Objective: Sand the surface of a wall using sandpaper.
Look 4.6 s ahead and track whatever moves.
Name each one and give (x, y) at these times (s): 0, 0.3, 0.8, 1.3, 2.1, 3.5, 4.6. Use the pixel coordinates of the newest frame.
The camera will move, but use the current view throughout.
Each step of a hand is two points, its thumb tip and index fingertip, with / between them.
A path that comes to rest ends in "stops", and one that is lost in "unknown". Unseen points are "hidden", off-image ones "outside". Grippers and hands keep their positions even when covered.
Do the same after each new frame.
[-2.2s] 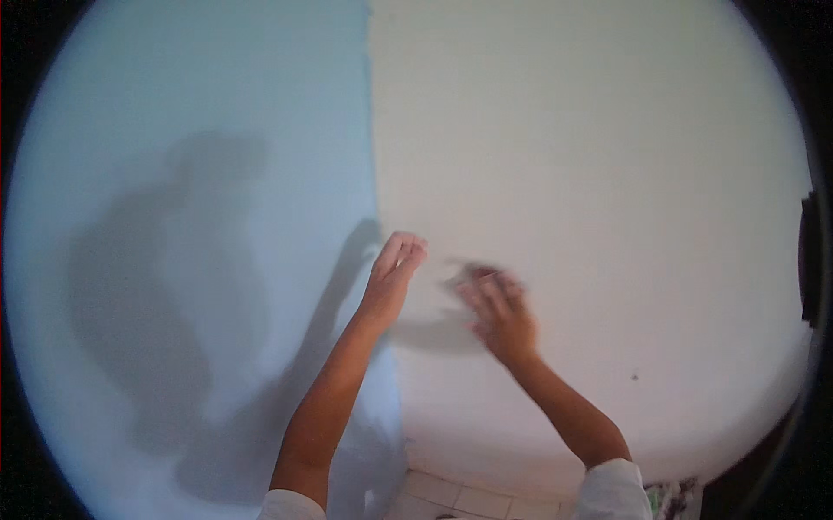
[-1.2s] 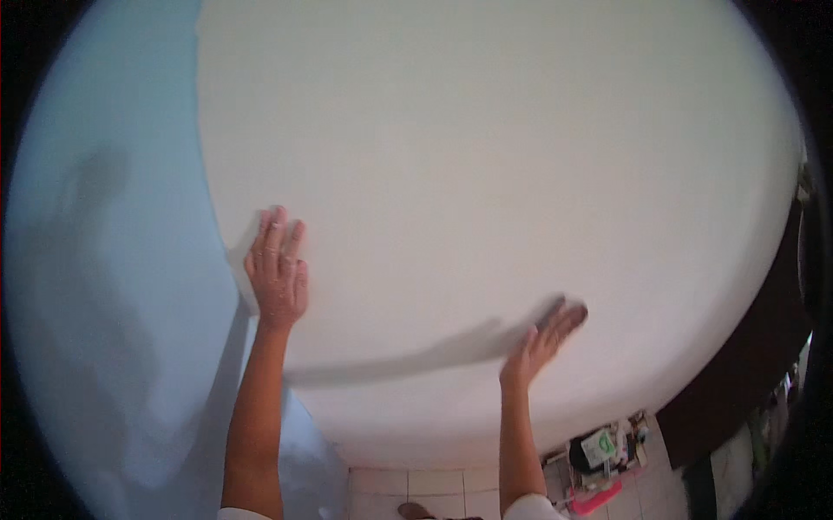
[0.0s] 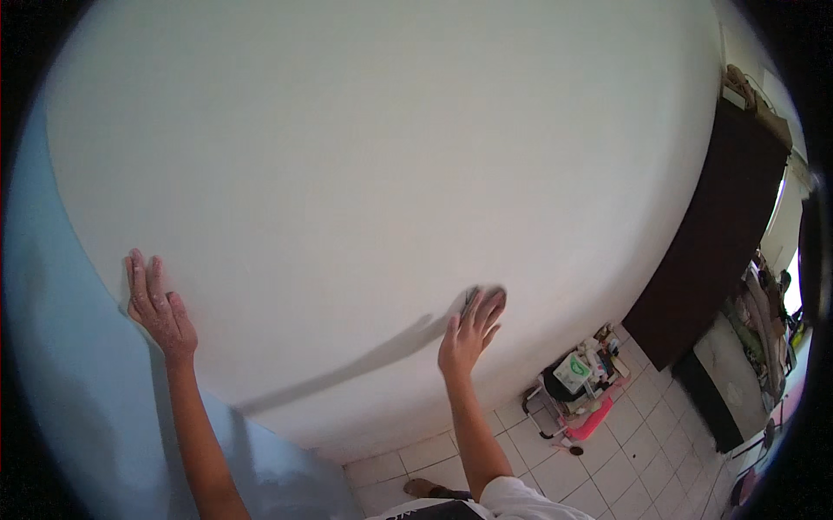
folded brown sandpaper: (483, 307) (470, 324) (466, 319) (452, 331) (455, 330) (457, 324) (482, 299)
left hand: (169, 293)/(152, 256) (172, 290)/(156, 256) (275, 330)/(272, 308) (272, 336)/(267, 314) unknown
right hand: (454, 314)/(482, 291) (436, 335)/(461, 314) (429, 331)/(455, 310) (419, 345)/(442, 323) (422, 343)/(442, 320) (426, 344)/(439, 321) (442, 307)/(471, 281)

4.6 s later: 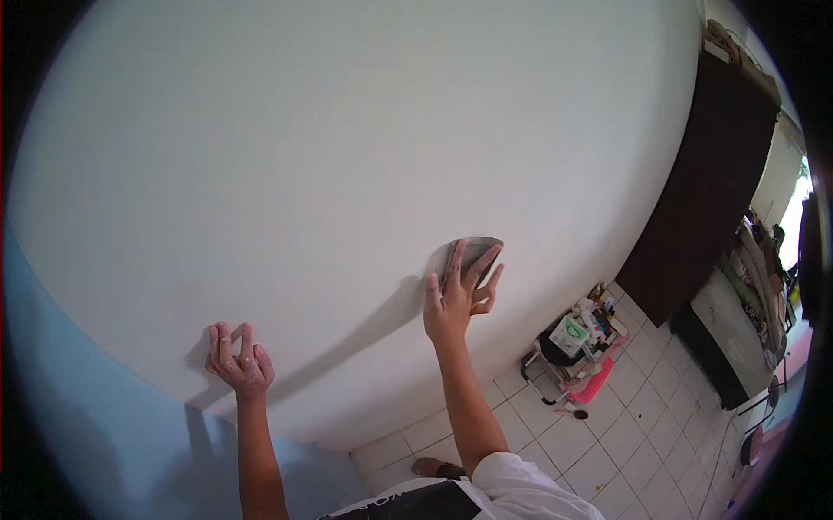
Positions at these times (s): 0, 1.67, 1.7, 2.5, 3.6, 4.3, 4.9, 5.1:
folded brown sandpaper: (472, 263) (565, 395) (565, 392) (572, 353) (295, 326) (330, 421) (305, 345) (299, 349)
left hand: (252, 347)/(241, 326) (407, 314)/(430, 280) (410, 313)/(433, 279) (262, 267)/(253, 207) (124, 423)/(89, 399) (325, 471)/(345, 451) (271, 384)/(303, 372) (270, 375)/(288, 367)
right hand: (431, 276)/(459, 244) (545, 405)/(566, 390) (545, 404)/(565, 389) (550, 349)/(581, 336) (250, 389)/(291, 283) (381, 435)/(331, 374) (321, 380)/(297, 328) (329, 376)/(302, 346)

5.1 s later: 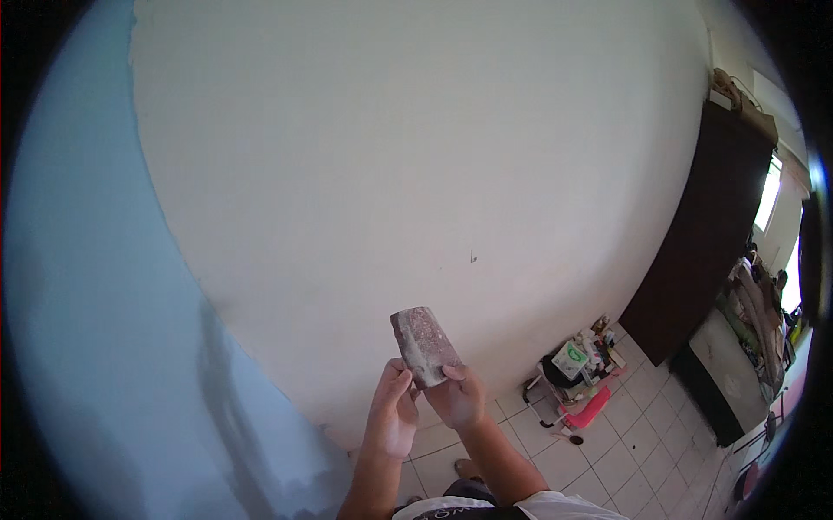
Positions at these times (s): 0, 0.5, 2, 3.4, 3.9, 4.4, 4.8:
folded brown sandpaper: (424, 346) (440, 340) (535, 285) (485, 150) (181, 213) (128, 337) (233, 509)
left hand: (402, 368)/(414, 362) (424, 371)/(412, 367) (431, 286)/(418, 274) (268, 332)/(246, 315) (244, 361)/(222, 344) (332, 486)/(317, 467) outside
right hand: (450, 368)/(418, 345) (483, 330)/(434, 311) (520, 285)/(533, 282) (451, 183)/(466, 130) (194, 259)/(147, 222) (158, 370)/(109, 349) outside/(219, 514)

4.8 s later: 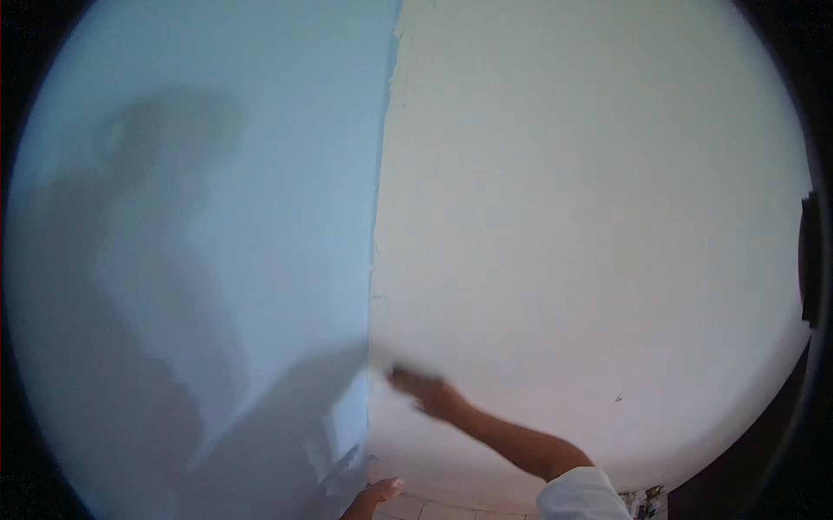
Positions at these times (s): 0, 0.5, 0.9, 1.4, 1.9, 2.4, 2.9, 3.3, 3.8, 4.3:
folded brown sandpaper: (411, 377) (633, 483) outside hidden hidden hidden hidden (719, 409) (689, 382) (642, 502)
left hand: (400, 489)/(403, 483) outside unknown
right hand: (411, 405)/(394, 375) (509, 486)/(614, 444) outside unknown

